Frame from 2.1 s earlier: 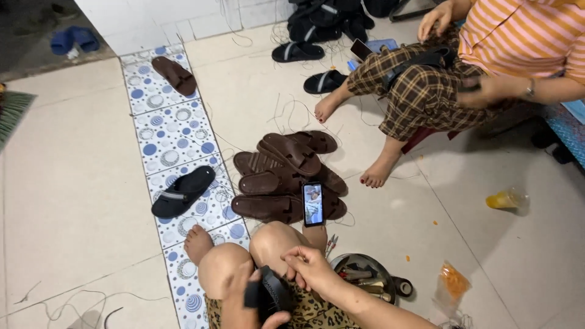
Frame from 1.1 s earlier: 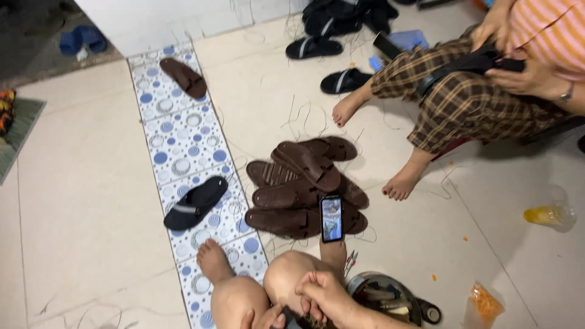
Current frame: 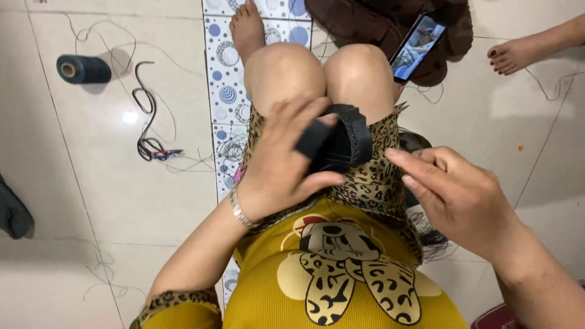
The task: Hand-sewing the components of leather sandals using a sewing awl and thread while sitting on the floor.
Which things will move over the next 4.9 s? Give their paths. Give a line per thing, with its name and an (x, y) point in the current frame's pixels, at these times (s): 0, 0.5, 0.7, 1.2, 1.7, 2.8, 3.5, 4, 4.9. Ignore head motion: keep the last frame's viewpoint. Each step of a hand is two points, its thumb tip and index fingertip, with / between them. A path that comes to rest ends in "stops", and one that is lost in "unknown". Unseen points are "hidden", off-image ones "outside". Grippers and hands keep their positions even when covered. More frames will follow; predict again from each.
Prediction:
black sandal: (342, 139) (353, 137) (359, 135) (354, 128) (344, 139) stops
sewing awl: (413, 174) (402, 164) (407, 162) (373, 142) (371, 158) hidden (395, 197) (423, 167) (554, 141)
black sewing thread: hidden hidden hidden hidden hidden (377, 176) (357, 174) (366, 156) (318, 162)
left hand: (344, 181)/(333, 118) (354, 171)/(351, 105) (360, 166)/(346, 121) (363, 163)/(353, 95) (342, 187)/(329, 182) (330, 153)/(336, 134) (311, 156)/(310, 135) (307, 154)/(305, 138) (286, 181)/(301, 184)
right hand: (410, 178)/(395, 154) (416, 174)/(374, 152) (434, 171)/(379, 148) (347, 156)/(374, 140) (376, 159)/(373, 150) (429, 198)/(421, 225) (370, 184)/(363, 190) (398, 168)/(388, 170) (529, 124)/(544, 104)

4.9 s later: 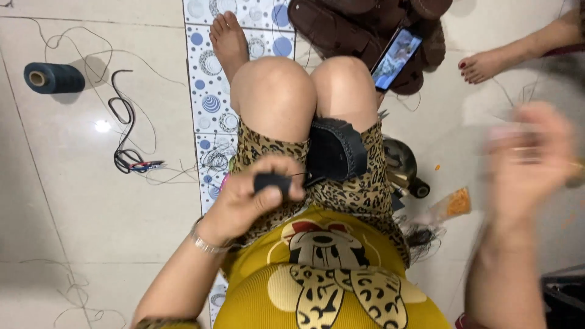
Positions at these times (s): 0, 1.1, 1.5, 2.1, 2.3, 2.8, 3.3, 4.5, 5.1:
black sandal: (335, 151) (335, 151) (335, 151) (336, 146) (341, 145) (341, 145) (348, 150) (336, 145) (336, 145)
sewing awl: (525, 151) (425, 178) (406, 171) (352, 164) (360, 169) (360, 162) (409, 173) hidden hidden
black sewing thread: (309, 175) (179, 134) (323, 165) (281, 106) (284, 109) (315, 139) (356, 181) (460, 131) (363, 107)
left hand: (281, 198)/(296, 199) (130, 135)/(146, 148) (283, 158)/(266, 123) (339, 188)/(331, 140) (248, 186)/(240, 185) (346, 191)/(340, 184) (343, 174)/(349, 146) (286, 188)/(299, 191) (148, 64)/(175, 73)
right hand: (502, 136)/(513, 117) (415, 190)/(410, 143) (403, 190)/(372, 163) (358, 167)/(364, 160) (366, 179)/(375, 165) (394, 162)/(383, 180) (428, 185)/(391, 163) outside (403, 119)/(397, 158)

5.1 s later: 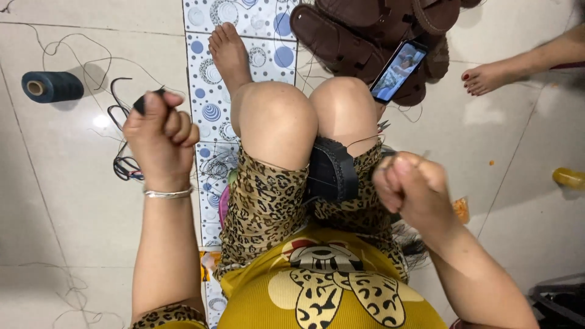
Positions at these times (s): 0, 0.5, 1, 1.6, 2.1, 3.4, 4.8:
black sandal: (331, 171) (331, 171) (331, 171) (343, 177) (349, 180) (329, 178) (343, 171)
sewing awl: hidden (434, 191) (407, 200) (379, 192) (398, 205) hidden (411, 156)
black sewing thread: (364, 140) (232, 167) (341, 197) hidden hidden hidden (370, 145)
left hand: (149, 93)/(176, 101) (136, 144)/(172, 157) (332, 206)/(307, 171) (303, 198)/(319, 178) (355, 213)/(364, 199) (257, 186)/(257, 173) (325, 201)/(322, 206)
right hand: (404, 158)/(397, 194) (423, 203)/(417, 150) (425, 223)/(380, 188) (382, 202)/(382, 182) (433, 235)/(398, 188) (451, 146)/(443, 156) (402, 145)/(390, 178)

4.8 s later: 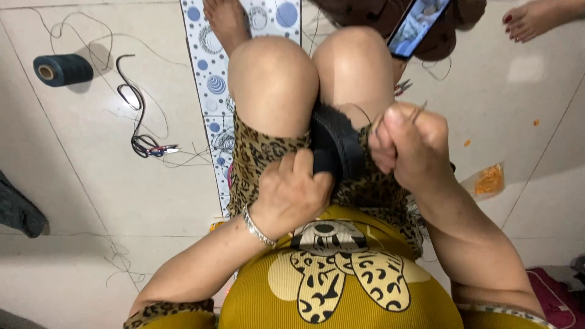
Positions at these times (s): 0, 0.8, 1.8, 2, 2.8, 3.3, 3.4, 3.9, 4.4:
black sandal: (337, 144) (329, 134) (323, 156) (323, 156) (342, 154) (328, 152) stops
sewing awl: (409, 123) hidden (447, 173) (421, 190) (419, 196) (380, 194) (377, 196) (364, 199) (363, 207)
left hand: (318, 177)/(314, 183) (130, 155)/(132, 153) (187, 158)/(166, 153) (312, 243)/(292, 171) (364, 202)/(351, 141) (342, 205)/(323, 163) (295, 189)/(281, 178) (326, 208)/(311, 212) (332, 207)/(340, 188)
right hand: (396, 111)/(385, 149) (314, 171)/(316, 127) (417, 177)/(445, 119) (414, 208)/(397, 172) (428, 219)/(390, 183) (371, 201)/(381, 183) (371, 200)/(379, 183) (366, 203)/(369, 182) (360, 212)/(358, 194)

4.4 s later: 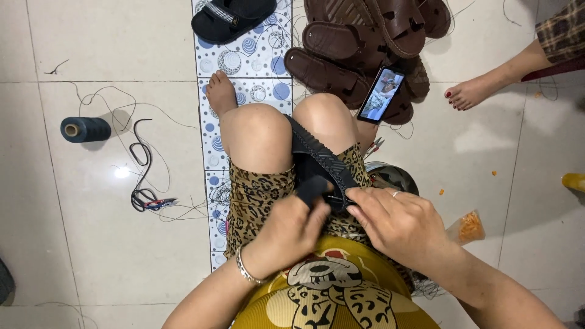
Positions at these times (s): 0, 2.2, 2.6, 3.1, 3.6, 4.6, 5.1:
sewing awl: (352, 203) hidden hidden (396, 180) (427, 176) (364, 192) (345, 198)
black sewing thread: hidden (451, 180) (349, 205) (361, 176) (196, 178) hidden hidden
left hand: (326, 209)/(332, 192) (195, 188)/(195, 197) (337, 244)/(329, 227) (316, 182)/(296, 195) (142, 174)/(153, 180) (350, 205)/(331, 165) (333, 242)/(324, 231)
right hand: (349, 207)/(347, 192) (557, 157)/(537, 177) (360, 213)/(354, 197) (387, 168)/(379, 193) (416, 183)/(423, 137) (376, 200)/(366, 185) (368, 201)/(356, 193)

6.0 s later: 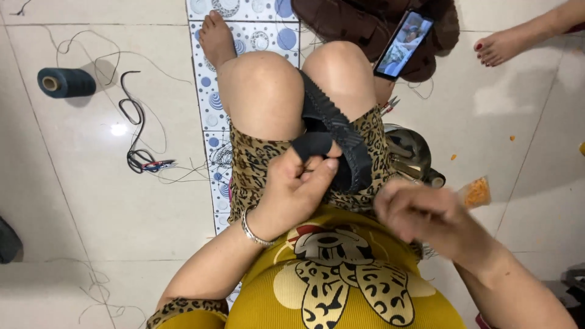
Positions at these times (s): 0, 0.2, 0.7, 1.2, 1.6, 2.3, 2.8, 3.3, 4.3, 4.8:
sewing awl: hidden hidden hidden (552, 143) (472, 153) (404, 200) hidden hidden (379, 193) hidden
black sewing thread: hidden (390, 209) (333, 186) (479, 141) (433, 161) (356, 195) (352, 232) (363, 178) (244, 164) hidden
left hand: (334, 167)/(338, 158) (302, 158)/(307, 144) (328, 231)/(344, 210) (187, 150)/(193, 137) (282, 175)/(285, 159) (204, 132)/(219, 136) (338, 222)/(326, 221) (334, 177)/(304, 184) (146, 158)/(161, 164) (328, 191)/(317, 166)
right hand: (391, 221)/(394, 236) (399, 228)/(389, 232) (335, 195)/(340, 183) (550, 128)/(546, 126) (462, 139)/(465, 120) (375, 198)/(361, 200) (370, 245)/(365, 252) (424, 180)/(392, 193) (348, 188)/(358, 158) (345, 173)/(347, 133)

